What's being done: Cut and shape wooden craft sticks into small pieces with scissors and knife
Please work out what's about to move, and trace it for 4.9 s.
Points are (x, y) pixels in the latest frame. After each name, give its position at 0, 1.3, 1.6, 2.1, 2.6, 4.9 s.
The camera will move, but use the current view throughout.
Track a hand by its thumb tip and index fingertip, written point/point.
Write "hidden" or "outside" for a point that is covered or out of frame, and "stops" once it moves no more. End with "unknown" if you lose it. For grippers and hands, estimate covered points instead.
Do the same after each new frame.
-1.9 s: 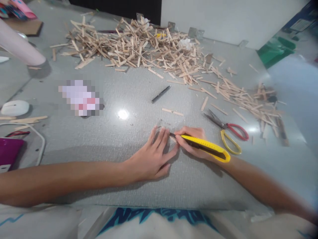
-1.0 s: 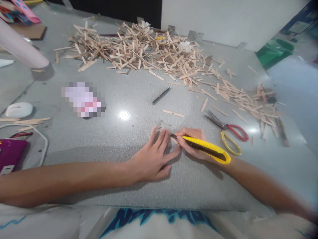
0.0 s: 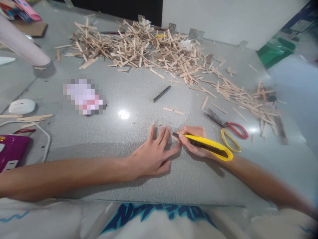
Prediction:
yellow utility knife: (204, 145) (202, 143) (202, 143) (202, 145) (205, 144) (200, 128)
wooden craft stick: (174, 137) (174, 137) (174, 137) (173, 137) (173, 138) (172, 150)
left hand: (170, 161)/(182, 143) (170, 162)/(183, 144) (170, 163)/(183, 144) (171, 162)/(181, 140) (170, 162)/(180, 140) (192, 162)/(179, 161)
right hand: (180, 135)/(184, 143) (180, 134)/(178, 137) (179, 134)/(178, 138) (179, 134)/(180, 141) (180, 135)/(183, 142) (206, 119)/(195, 111)

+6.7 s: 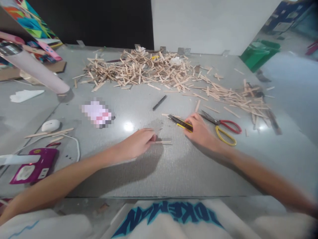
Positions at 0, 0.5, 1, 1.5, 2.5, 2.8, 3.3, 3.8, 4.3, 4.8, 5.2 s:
yellow utility knife: (183, 123) (196, 133) (193, 136) (192, 138) (192, 138) (192, 138) (193, 139) (193, 139) (191, 140) (192, 141) (195, 140)
wooden craft stick: (163, 142) (174, 135) stops
left hand: (152, 141)/(152, 144) (169, 133)/(162, 140) stops
right hand: (185, 129)/(185, 126) (194, 137)/(190, 131) (195, 141)/(190, 134) (195, 141)/(190, 136) (195, 142)/(189, 136) (195, 141)/(190, 137) (195, 142)/(188, 137) (195, 142)/(189, 137) (197, 143)/(191, 137) (196, 144)/(193, 139) (195, 143)/(195, 138)

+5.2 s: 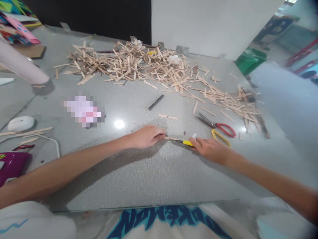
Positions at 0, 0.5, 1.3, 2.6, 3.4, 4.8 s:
yellow utility knife: (191, 143) (189, 142) (188, 143) (188, 140) (184, 140) (185, 145)
wooden craft stick: (170, 138) (169, 139) (168, 139) (168, 137) (163, 125) (165, 129)
left hand: (164, 137)/(158, 142) (163, 137)/(158, 142) (165, 138)/(158, 144) (165, 138)/(158, 143) (169, 133)/(168, 120) (170, 141)/(170, 124)
right hand: (191, 146)/(191, 141) (192, 143)/(190, 140) (193, 144)/(189, 142) (196, 140)/(189, 139) (182, 148)/(185, 153) (182, 151)/(188, 157)

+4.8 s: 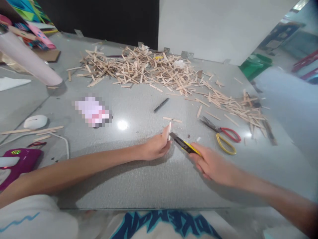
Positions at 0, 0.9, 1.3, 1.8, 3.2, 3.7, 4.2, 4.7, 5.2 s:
yellow utility knife: (190, 148) (192, 147) (192, 150) (196, 154) (265, 147) (183, 124) stops
scissors with red and yellow handles: (220, 131) (220, 131) (220, 131) (220, 131) (220, 131) (217, 131) (221, 137) (229, 134) (211, 151)
wooden craft stick: (169, 131) (169, 132) (169, 132) (170, 130) (170, 138) (166, 140) (177, 102) (205, 89) (208, 113)
left hand: (174, 143)/(175, 126) (171, 145)/(175, 127) (171, 145)/(174, 127) (176, 141)/(176, 130) (177, 135)/(166, 134) (173, 141)/(176, 144) (174, 112)/(169, 117) (194, 101)/(193, 114) (198, 119)/(195, 130)
right hand: (187, 155)/(192, 160) (188, 153)/(194, 160) (187, 156)/(192, 162) (187, 150)/(190, 158) (241, 144)/(242, 151) (212, 136)/(209, 132) (222, 143)/(224, 144) (234, 138)/(205, 143) (208, 158)/(190, 154)

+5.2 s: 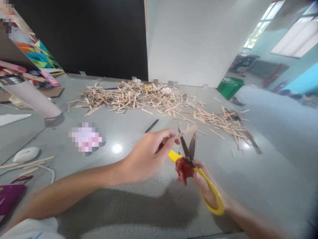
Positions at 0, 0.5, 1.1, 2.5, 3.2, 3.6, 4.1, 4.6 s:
scissors with red and yellow handles: (192, 166) (192, 171) (192, 168) (193, 170) (192, 176) (193, 175) (192, 170) (193, 171)
wooden craft stick: (185, 132) (193, 151) (194, 153) (194, 153) (193, 156) (194, 155) (194, 155) (192, 153)
left hand: (177, 138)/(178, 148) (183, 154)/(185, 169) (184, 158)/(187, 171) (185, 156)/(186, 171) stops
right hand: (193, 173)/(179, 172) (190, 188)/(178, 176) (187, 186)/(179, 176) (183, 183)/(180, 178) (182, 180)/(180, 184) (181, 180)/(182, 186) (185, 180)/(182, 183) (183, 171)/(182, 185)

